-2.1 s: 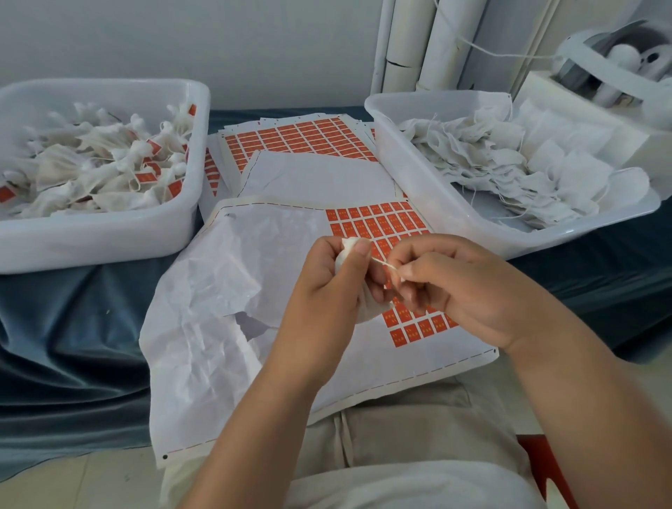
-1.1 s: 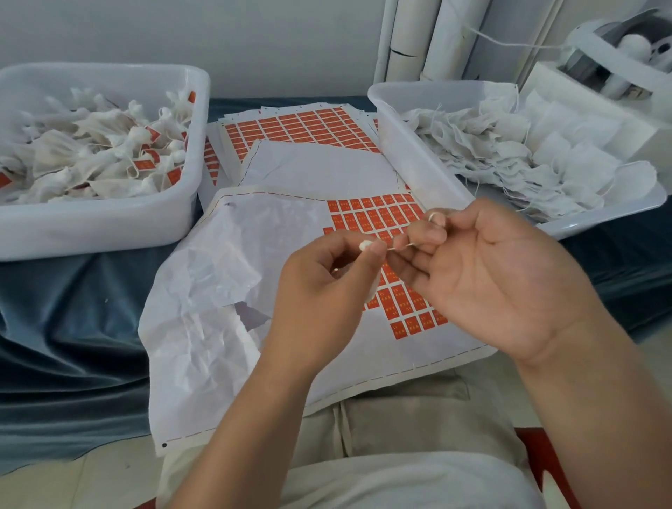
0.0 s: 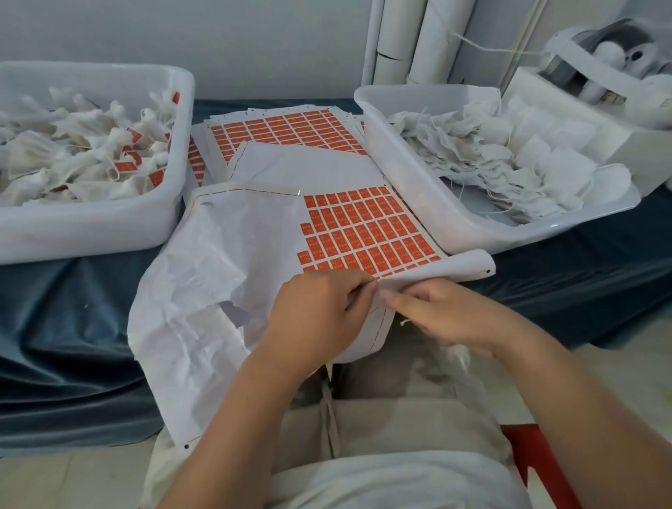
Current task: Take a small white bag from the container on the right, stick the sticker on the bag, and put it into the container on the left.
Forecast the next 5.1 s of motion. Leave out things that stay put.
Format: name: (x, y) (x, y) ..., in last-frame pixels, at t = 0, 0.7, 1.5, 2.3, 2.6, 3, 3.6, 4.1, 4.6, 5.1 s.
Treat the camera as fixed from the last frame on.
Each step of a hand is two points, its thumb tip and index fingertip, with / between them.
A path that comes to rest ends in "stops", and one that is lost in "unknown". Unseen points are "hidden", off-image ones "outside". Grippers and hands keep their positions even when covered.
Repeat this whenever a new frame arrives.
small white drawstring bag: (456, 357) (467, 384) (338, 320) (366, 330) (359, 331) (343, 323) (346, 331) (322, 278) (337, 309) (338, 324)
small orange sticker: hidden (377, 292) (342, 224) (381, 256) (378, 259) (367, 252) (383, 276) (359, 252) (360, 243) (363, 252)
left hand: (376, 284)/(373, 294) (367, 284)/(362, 311) (317, 220)/(351, 228) (352, 246)/(376, 261) (354, 243)/(373, 262) (331, 232)/(352, 220) (377, 253)/(378, 257) (345, 227)/(333, 217) (358, 235)/(356, 233) (355, 245)/(356, 262)
right hand: (375, 293)/(402, 329) (397, 288)/(439, 322) (349, 264)/(341, 199) (382, 230)/(384, 206) (383, 232)/(386, 213) (387, 226)/(393, 211) (393, 217)/(400, 204) (345, 265)/(346, 272) (366, 244)/(356, 246) (369, 252)/(374, 265)

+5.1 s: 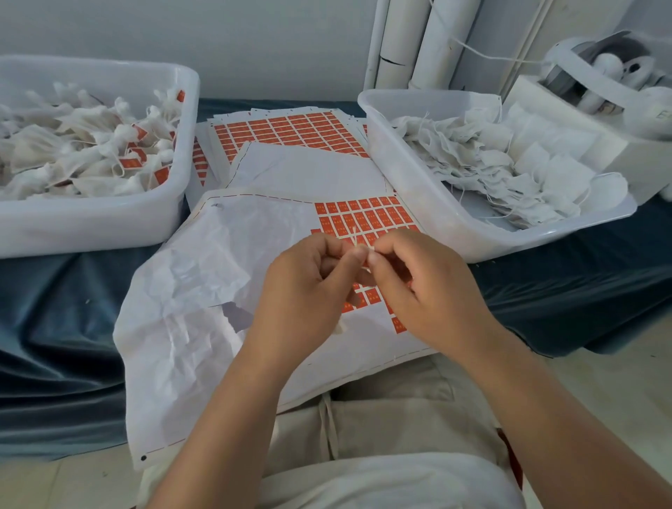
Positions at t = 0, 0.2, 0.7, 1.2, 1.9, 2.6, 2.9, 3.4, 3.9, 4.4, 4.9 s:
small white drawstring bag: (340, 323) (354, 339) (348, 325) hidden hidden hidden hidden hidden hidden hidden hidden
small white drawstring bag: hidden hidden hidden hidden hidden (479, 201) (482, 199) (389, 265) (358, 276) (345, 324) (357, 350)
left hand: (358, 246)/(359, 262) (366, 252)/(369, 278) (366, 255)/(362, 272) outside (139, 46)/(178, 83) (356, 234)/(365, 262) (364, 241)/(369, 272) (403, 253)/(370, 192) (350, 227)/(342, 248) (385, 283)/(379, 262) (332, 223)/(353, 261)
right hand: (371, 253)/(376, 266) (377, 256)/(385, 280) (389, 246)/(385, 280) (377, 237)/(360, 294) (485, 148)/(469, 178) (481, 191)/(486, 207) (488, 176)/(469, 172) (391, 229)/(365, 201) (359, 234)/(333, 246) (325, 292)/(305, 296) (316, 299)/(332, 349)

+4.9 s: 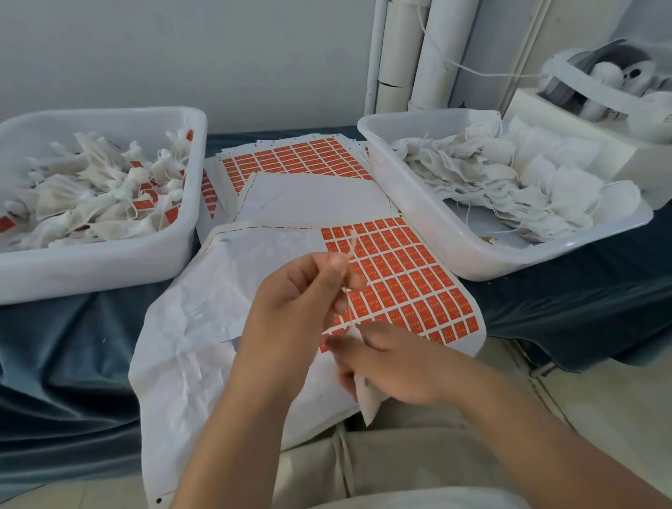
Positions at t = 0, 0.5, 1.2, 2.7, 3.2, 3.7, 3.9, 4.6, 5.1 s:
small white drawstring bag: (366, 383) (362, 354) (385, 306) (417, 339) (415, 336) (396, 336) (405, 337) (395, 353) (407, 339)
left hand: (334, 255)/(357, 292) (273, 239)/(283, 259) (358, 301)/(359, 293) (373, 290)/(384, 284) (367, 293)/(389, 293) (355, 294)/(366, 309) (357, 295)/(381, 307) (350, 268)/(349, 305) (330, 290)/(335, 295)
right hand: (323, 330)/(342, 382) (333, 326)/(342, 353) (367, 261)/(343, 298) (384, 283)/(394, 330) (384, 278)/(378, 334) (374, 282)/(360, 327) (374, 293)/(362, 325) (363, 306)/(358, 346) (379, 290)/(375, 325)

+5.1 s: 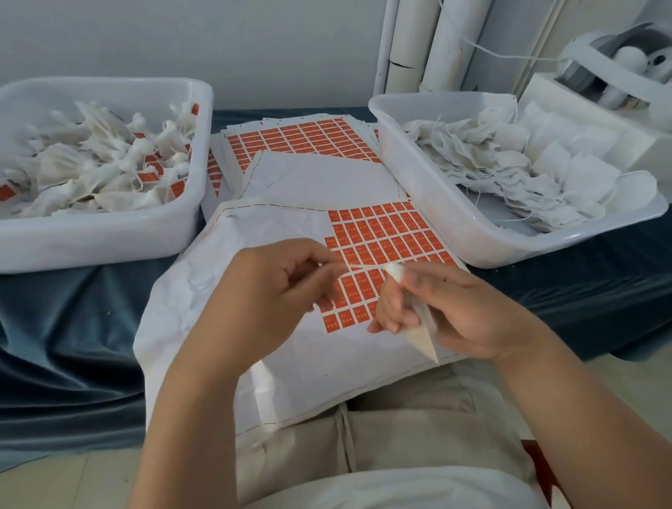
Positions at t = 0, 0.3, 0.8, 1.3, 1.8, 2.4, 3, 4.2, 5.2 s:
small white drawstring bag: (418, 320) (415, 305) (398, 348) (432, 321) (421, 327) (443, 335) (431, 323) (402, 316) (373, 305)
left hand: (341, 268)/(346, 274) (368, 285)/(378, 287) (368, 289)/(364, 294) (373, 270)/(385, 279) (367, 279)/(369, 286) (391, 293)/(395, 299) (378, 281)/(385, 285) (371, 264)/(380, 265) (366, 252)/(374, 270)
right hand: (391, 271)/(385, 305) (392, 260)/(347, 253) (369, 309)/(357, 348) (400, 254)/(387, 300) (384, 268)/(378, 313) (377, 279)/(389, 315) (387, 263)/(392, 298) (380, 261)/(364, 286) (370, 262)/(356, 247)

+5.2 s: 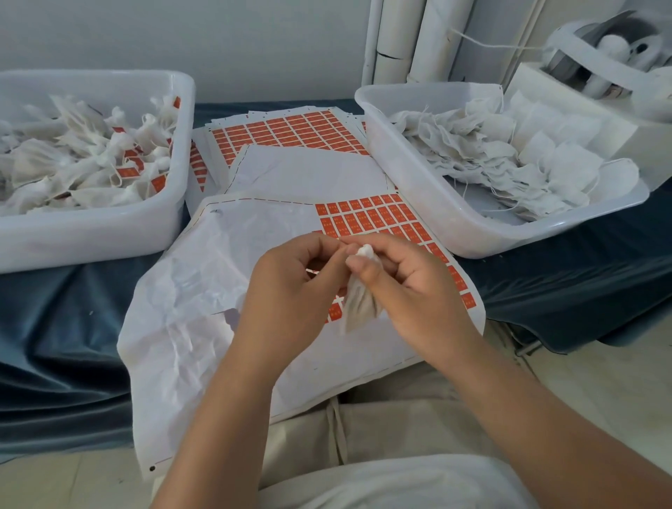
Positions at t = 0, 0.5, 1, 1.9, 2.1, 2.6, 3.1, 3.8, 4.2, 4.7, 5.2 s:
small white drawstring bag: (359, 297) (382, 287) (392, 283) (403, 282) (449, 367) (452, 389) (446, 386) (441, 381) (473, 376) (371, 292) (368, 323)
small orange sticker: hidden hidden hidden hidden hidden hidden hidden (394, 293) (356, 248) (347, 240) (355, 257)
left hand: (351, 244)/(360, 262) (332, 232)/(336, 260) (330, 230)/(343, 252) (339, 236)/(316, 281) (374, 269)/(365, 292) (425, 321)/(407, 298) (427, 317)/(404, 292) (392, 276)/(394, 287) (338, 231)/(351, 236) (334, 233)/(355, 245) (341, 247)/(361, 257)
right hand: (355, 254)/(342, 240) (375, 231)/(370, 244) (384, 226)/(368, 238) (404, 220)/(385, 234) (394, 309)/(423, 327) (417, 328)/(409, 334) (412, 318)/(405, 322) (406, 317)/(399, 320) (441, 321)/(407, 328) (373, 250)/(369, 212) (359, 254)/(368, 229)

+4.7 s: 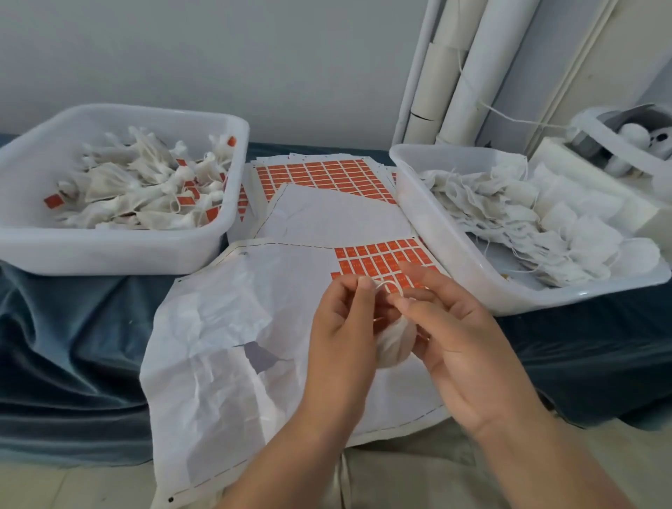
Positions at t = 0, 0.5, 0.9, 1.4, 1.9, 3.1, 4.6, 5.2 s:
small white drawstring bag: (395, 338) (389, 368) (391, 356) (403, 363) (393, 359) (392, 372) hidden hidden
small orange sticker: (376, 285) (381, 302) (393, 297) (412, 312) (416, 309) (413, 316) hidden hidden
left hand: (365, 278)/(383, 291) (370, 291)/(387, 303) (386, 294)/(403, 305) (396, 294)/(412, 307) (382, 282)/(414, 297) (403, 299)/(416, 323) (187, 170)/(193, 180) (357, 245)/(364, 262)
right hand: (402, 300)/(400, 263) (388, 301)/(397, 278) (398, 303)/(407, 273) (414, 288)/(420, 263) (421, 285)/(427, 266) (419, 285)/(423, 271) (385, 331)/(378, 344) (511, 287)/(521, 291)

